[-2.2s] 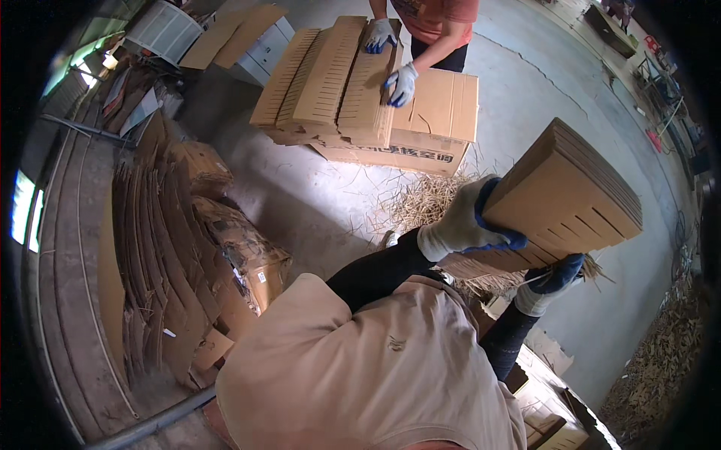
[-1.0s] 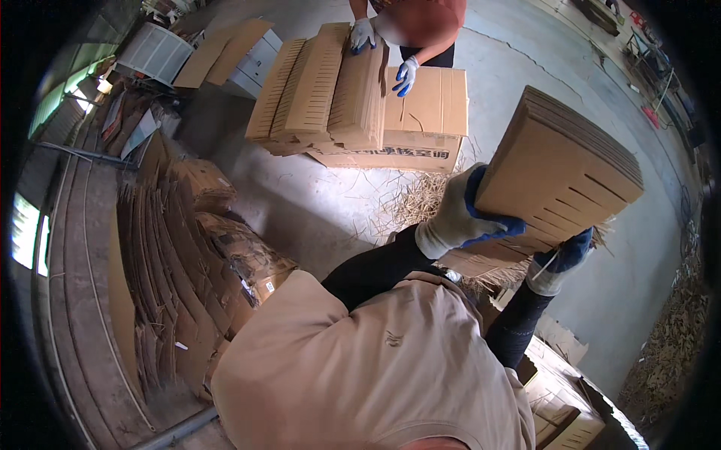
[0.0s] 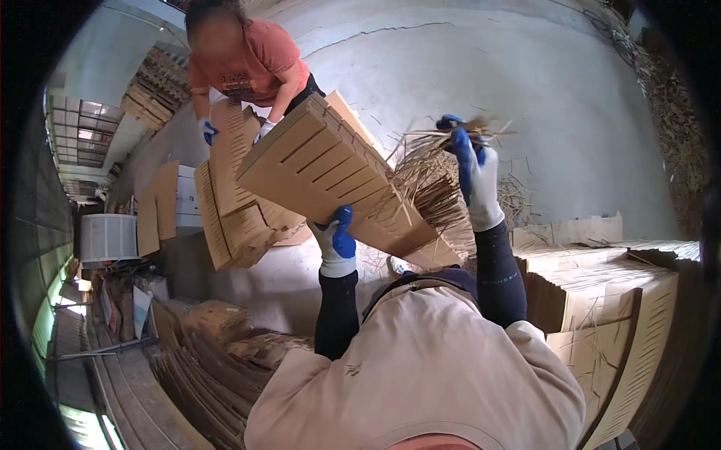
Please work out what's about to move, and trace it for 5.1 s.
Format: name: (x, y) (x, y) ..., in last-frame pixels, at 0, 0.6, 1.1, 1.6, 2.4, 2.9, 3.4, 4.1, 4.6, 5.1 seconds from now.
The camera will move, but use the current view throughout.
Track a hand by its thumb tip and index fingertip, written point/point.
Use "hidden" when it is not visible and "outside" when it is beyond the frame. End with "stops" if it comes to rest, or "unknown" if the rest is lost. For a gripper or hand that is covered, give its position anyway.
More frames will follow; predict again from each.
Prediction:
stack of slotted cardboard sheets: (344, 191) (343, 189) (410, 156) (419, 157) (337, 173) (326, 179) (347, 177) (321, 183) (321, 190) (335, 189)
left hand: (336, 214)/(316, 194) (340, 222)/(320, 197) (398, 200)/(369, 173) (410, 204)/(377, 171) (343, 211)/(331, 189) (323, 220)/(300, 194) (345, 214)/(323, 190) (312, 222)/(296, 198) (313, 227)/(293, 200) (333, 227)/(306, 197)
right hand: (460, 136)/(448, 126) (391, 199)/(392, 162) (464, 156)/(460, 135) (479, 152)/(467, 134) (424, 196)/(427, 137) (388, 195)/(387, 166) (415, 166)/(408, 160) (422, 191)/(412, 148) (409, 182)/(401, 168) (401, 158)/(390, 136)

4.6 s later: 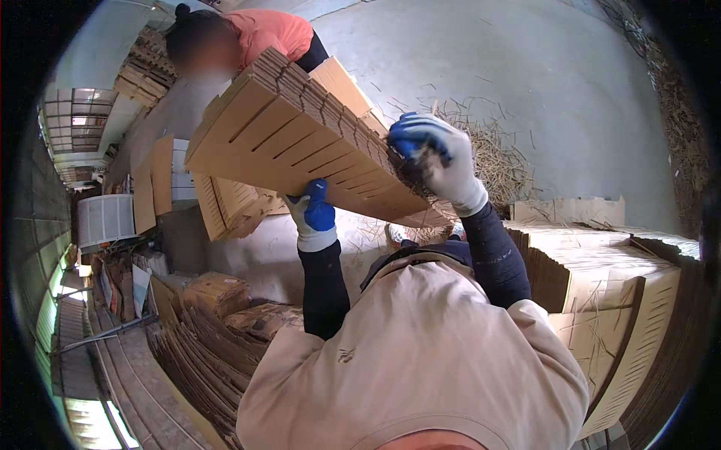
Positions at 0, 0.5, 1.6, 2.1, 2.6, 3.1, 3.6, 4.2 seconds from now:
stack of slotted cardboard sheets: (315, 152) (329, 149) (439, 108) (451, 110) (295, 121) (327, 114) (321, 124) (319, 125)
left hand: (306, 191)/(286, 163) (326, 190)/(299, 159) (420, 172)/(366, 108) (425, 175)/(381, 135) (320, 169)/(311, 152) (342, 169)/(330, 147) (338, 171)/(323, 151) (332, 173)/(311, 156)
right hand: (410, 142)/(401, 127) (402, 114)/(390, 91) (463, 141)/(485, 102) (469, 127)/(485, 97) (463, 77)/(408, 80) (391, 118)/(385, 100) (425, 100)/(414, 89) (390, 146)/(387, 124)

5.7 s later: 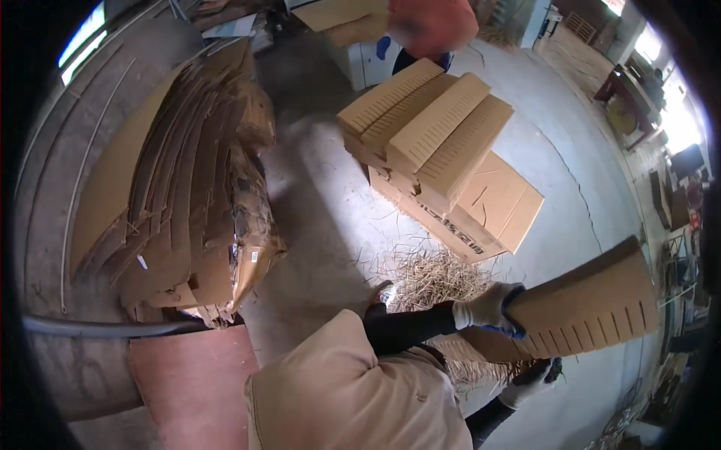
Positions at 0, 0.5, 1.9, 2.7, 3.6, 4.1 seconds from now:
stack of slotted cardboard sheets: (552, 318) (560, 315) (516, 197) (510, 208) (494, 225) (514, 244)
left hand: (521, 337)/(526, 303) (523, 333)/(526, 297) (487, 244)/(488, 217) (484, 259)/(481, 220) (472, 271)/(470, 233) (483, 282)/(485, 247)
right hand: (550, 360)/(556, 351) (550, 388)/(550, 358) (523, 338)/(555, 315) (530, 324)/(536, 306) (523, 320)/(533, 303) (541, 317)/(545, 309)

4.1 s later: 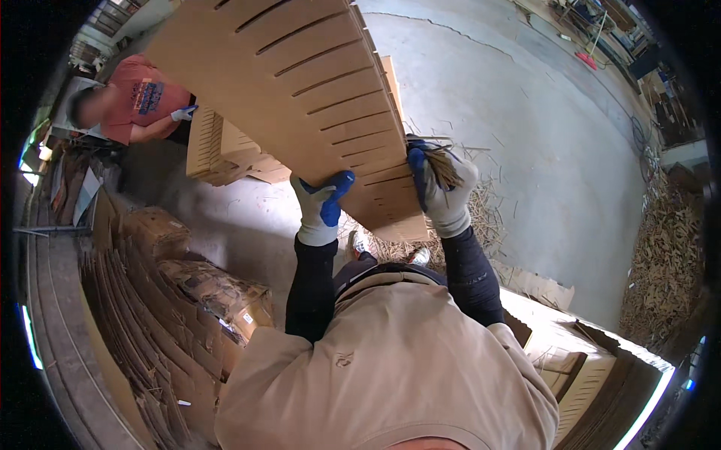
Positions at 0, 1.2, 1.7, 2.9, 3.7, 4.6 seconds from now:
stack of slotted cardboard sheets: (332, 124) (347, 110) (347, 116) (342, 117) (386, 119) (274, 142)
left hand: (336, 180)/(317, 152) (350, 166)/(330, 137) (351, 175)/(337, 147) (348, 181)/(333, 155) (382, 178)/(364, 141) (285, 188)/(275, 174)
right hand: (418, 152)/(415, 142) (468, 176)/(476, 138) (464, 164)/(454, 154) (434, 176)/(431, 163) (438, 167)/(440, 158) (447, 120)/(442, 112)

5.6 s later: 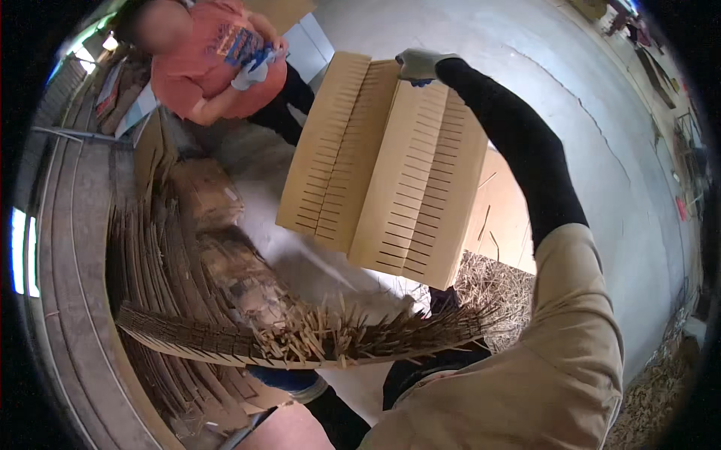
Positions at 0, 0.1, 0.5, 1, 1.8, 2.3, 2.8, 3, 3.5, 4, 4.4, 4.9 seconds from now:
stack of slotted cardboard sheets: (287, 343) (285, 338) (299, 293) (316, 331) (473, 425) (523, 428) (516, 410) (526, 416) (519, 407) (514, 398) (542, 412) (561, 431)
left hand: (279, 356)/(250, 341) (263, 353)/(252, 328) (285, 326)/(290, 293) (352, 374)/(328, 348) (461, 447)/(438, 422) outside/(488, 423) (483, 438)/(483, 407) (483, 445)/(485, 416) (487, 436)/(488, 407) (483, 426)/(488, 402) (501, 444)/(512, 416) (523, 449)/(536, 426)
right hand: (401, 73)/(403, 73) (388, 74)/(388, 75) (442, 345)/(446, 243) (433, 436)/(463, 386) (527, 449)/(536, 434) outside outside/(549, 449) (544, 448)/(546, 438) (546, 433)/(547, 428) (567, 427)/(571, 412) (532, 440)/(545, 422) (561, 424)/(565, 408)

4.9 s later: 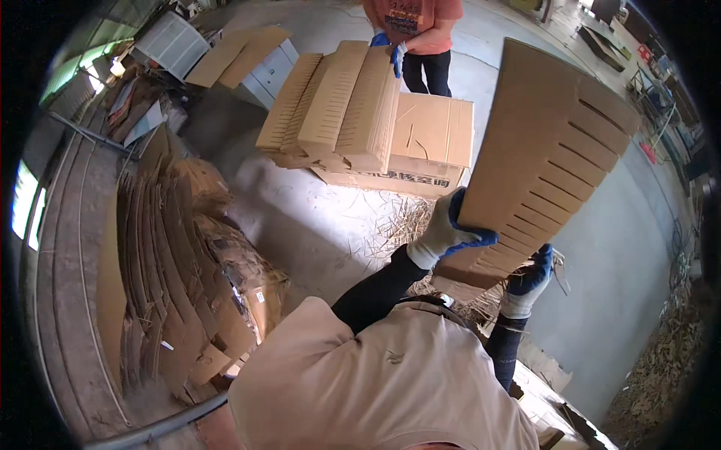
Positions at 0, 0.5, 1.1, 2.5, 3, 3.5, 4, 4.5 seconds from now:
stack of slotted cardboard sheets: (520, 191) (430, 135) (437, 142) (546, 207) (547, 200) (531, 197) (466, 145) (463, 140)
left hand: (494, 243)/(487, 200) (419, 189)/(422, 158) (422, 201)/(418, 162) (530, 239)/(525, 197) (531, 236)/(527, 195) (507, 227)/(506, 192) (447, 200)/(449, 163) (443, 201)/(435, 160)
right hand: (549, 255)/(542, 236) (492, 267)/(522, 228) (497, 248)/(509, 231) (561, 264)/(560, 256) (566, 266)/(564, 255) (565, 257)/(558, 253) (526, 252)/(531, 232) (569, 249)/(564, 238)

